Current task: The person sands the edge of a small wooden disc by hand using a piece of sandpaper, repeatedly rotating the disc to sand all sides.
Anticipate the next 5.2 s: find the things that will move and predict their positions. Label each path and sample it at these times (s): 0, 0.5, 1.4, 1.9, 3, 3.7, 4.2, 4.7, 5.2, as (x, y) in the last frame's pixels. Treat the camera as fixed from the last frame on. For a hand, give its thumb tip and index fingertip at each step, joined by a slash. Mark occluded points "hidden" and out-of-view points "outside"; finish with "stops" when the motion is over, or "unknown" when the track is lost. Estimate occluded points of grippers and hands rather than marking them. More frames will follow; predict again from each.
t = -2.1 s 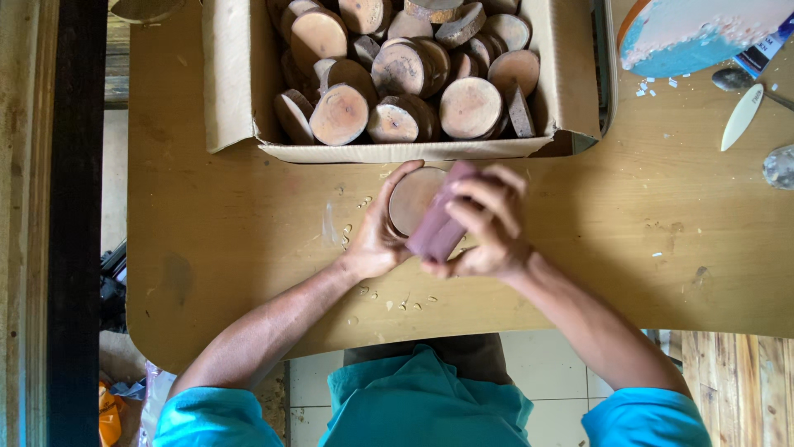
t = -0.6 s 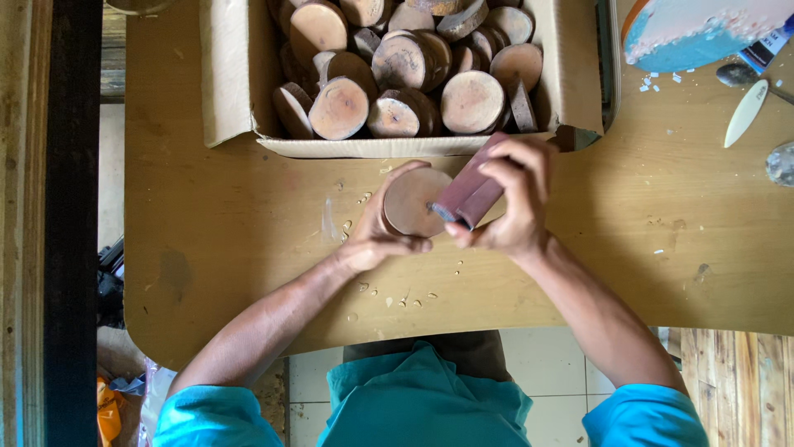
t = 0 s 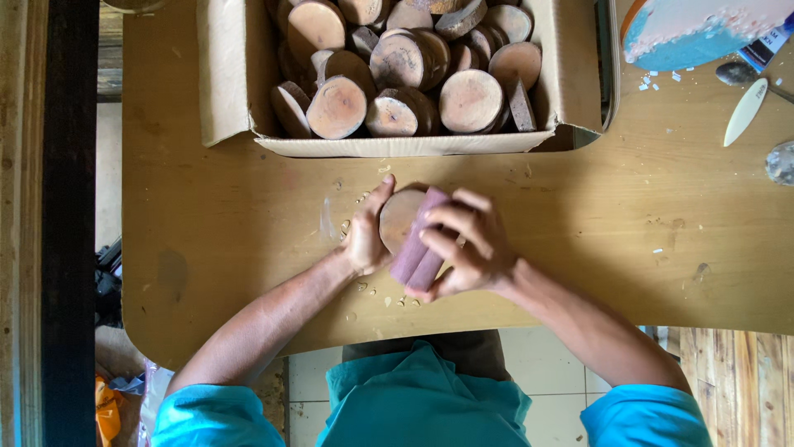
maroon sandpaper roll: (424, 240) (444, 206) (434, 219) (436, 218) (419, 240) (463, 177) (455, 189) (459, 183) (456, 189)
left hand: (389, 182)/(431, 190) (393, 185)/(425, 189) (394, 182)/(448, 207) (410, 183)/(450, 214) (408, 189)/(441, 217) (409, 191)/(449, 202) (407, 187)/(448, 213) stops
right hand: (410, 293)/(423, 237) (416, 247)/(448, 195) (414, 272)/(437, 213) (415, 276)/(438, 209) (403, 294)/(417, 237) (430, 222)/(466, 168) (422, 234)/(451, 182) (425, 227)/(456, 174) (423, 229)/(451, 180)

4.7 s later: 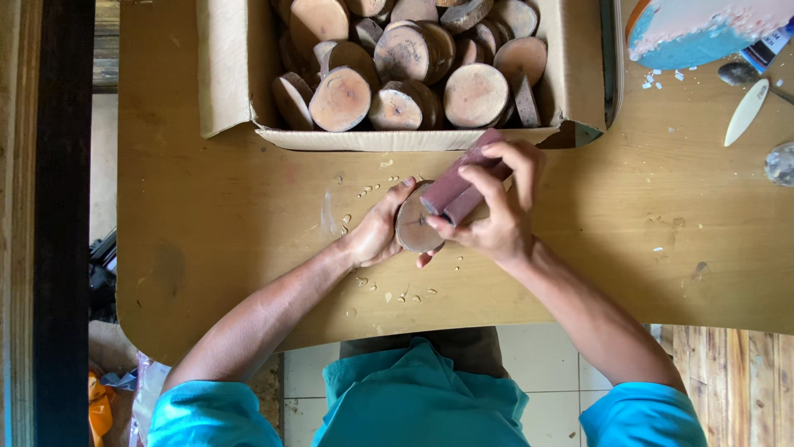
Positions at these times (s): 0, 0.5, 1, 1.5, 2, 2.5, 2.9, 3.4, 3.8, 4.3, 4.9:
maroon sandpaper roll: (465, 178) (461, 183) (456, 189) (441, 209) (444, 205) (433, 215) (454, 191) (440, 206) (470, 177) (464, 180) (434, 216)
right hand: (430, 222)/(462, 168) (427, 223)/(457, 174) (417, 230)/(448, 178) (413, 260)/(436, 205) (415, 255)/(439, 199) (414, 268)/(427, 214) (424, 242)/(451, 184) (414, 255)/(435, 204) (432, 217)/(468, 167) (432, 220)/(462, 172) (411, 272)/(431, 216)

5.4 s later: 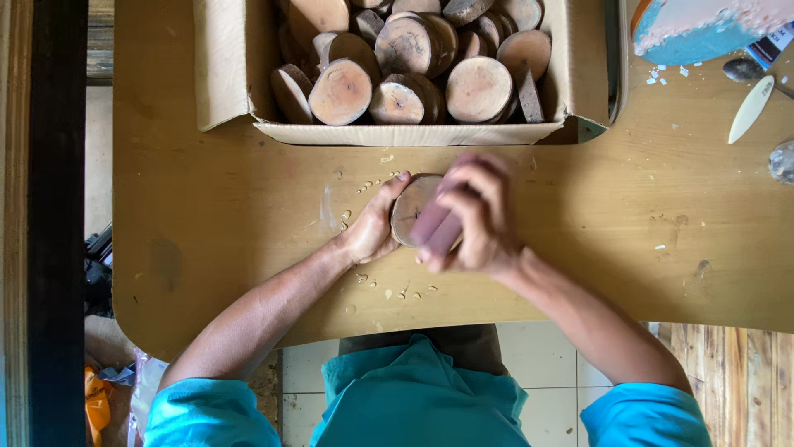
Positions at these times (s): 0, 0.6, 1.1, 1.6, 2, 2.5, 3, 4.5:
maroon sandpaper roll: (447, 207) (438, 208) (433, 205) (456, 177) (431, 205) (460, 190) (449, 193) (435, 196)
left hand: (402, 168)/(450, 203) (409, 162)/(450, 187) (416, 161)/(452, 182) (402, 164)/(451, 189) (400, 161)/(443, 177) stops
right hand: (414, 258)/(441, 199) (418, 267)/(456, 214) (407, 266)/(423, 208) (426, 228)/(458, 164) (414, 272)/(435, 202) (437, 250)/(454, 187) (415, 259)/(452, 192) (410, 250)/(442, 192)

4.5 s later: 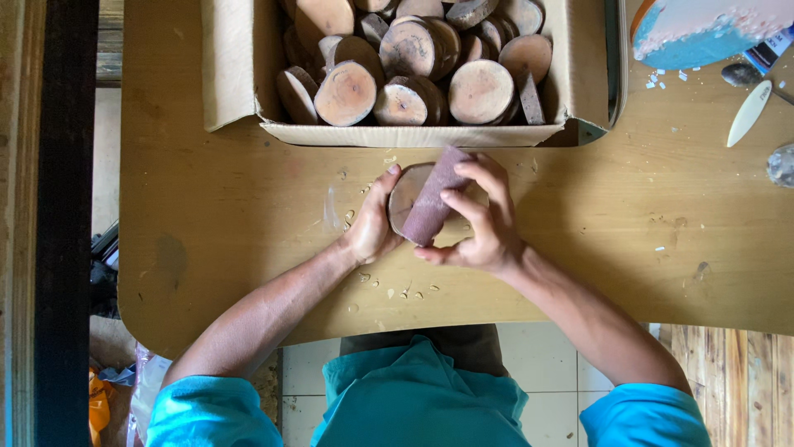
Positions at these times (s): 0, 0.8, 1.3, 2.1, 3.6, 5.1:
maroon sandpaper roll: (437, 196) (445, 188) (454, 184) (426, 213) (447, 192) (432, 213)
left hand: (398, 161)/(449, 176) (395, 158)/(447, 174) (401, 166)/(454, 184) (411, 169)/(446, 196) (412, 166)/(455, 189) (402, 164)/(445, 181)
right hand: (412, 249)/(444, 193) (416, 239)/(451, 182) (423, 233)/(458, 177) (403, 268)/(420, 209) (420, 241)/(452, 183) (414, 262)/(433, 208)

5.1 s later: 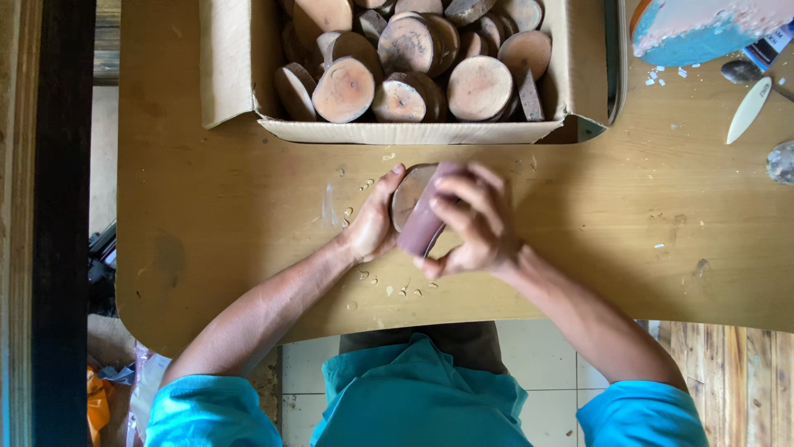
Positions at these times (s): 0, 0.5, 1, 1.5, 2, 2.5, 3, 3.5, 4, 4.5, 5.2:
maroon sandpaper roll: (431, 209) (437, 195) (453, 179) (468, 172) (474, 165) (466, 169) (462, 167) (449, 179) (436, 190) (426, 205) (462, 165)
left hand: (400, 160)/(444, 177) (411, 166)/(452, 190) (416, 170)/(457, 200) (400, 163)/(449, 187) (398, 164)/(450, 183) (403, 164)/(454, 189) (407, 168)/(455, 191) (411, 166)/(454, 197) (412, 168)/(449, 187) (412, 174)/(448, 195) (412, 175)/(452, 189)
right hand: (413, 259)/(432, 204) (418, 246)/(442, 187) (425, 226)/(459, 167) (440, 223)/(473, 164) (440, 215)/(480, 155) (434, 218)/(472, 161) (433, 216)/(470, 159) (422, 229)/(457, 169) (416, 244)/(445, 182) (407, 258)/(428, 202) (431, 212)/(470, 152)

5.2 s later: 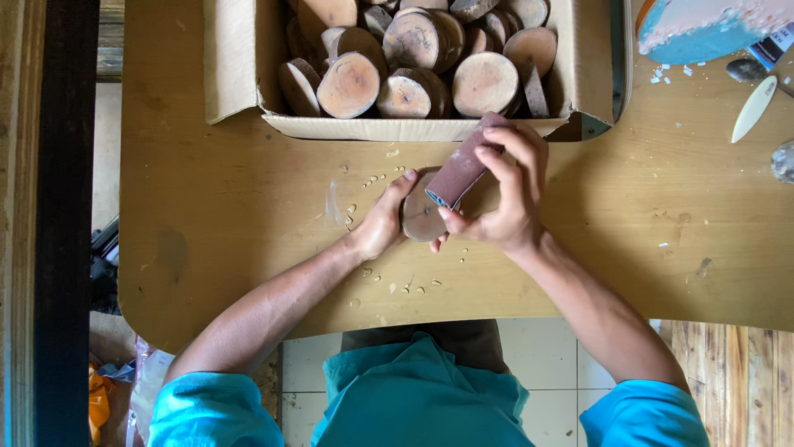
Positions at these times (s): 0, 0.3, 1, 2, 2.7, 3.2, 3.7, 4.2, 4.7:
maroon sandpaper roll: (468, 161) (430, 214) (469, 171) (452, 188) (437, 206) (434, 208) (443, 197) (449, 192) (433, 210)
left hand: (416, 172)/(457, 186) (414, 157)/(446, 185) (412, 166)/(457, 189) (447, 172)/(473, 182) (405, 162)/(449, 173) (405, 163)/(447, 176) (413, 169)/(454, 184) (431, 178)/(460, 168) (411, 180)/(451, 160)
right hand: (436, 209)/(476, 149) (415, 267)/(430, 211) (435, 225)/(473, 162) (429, 239)/(460, 180) (420, 255)/(437, 202) (420, 258)/(435, 205) (421, 247)/(447, 195) (430, 246)/(458, 184) (414, 256)/(437, 209)

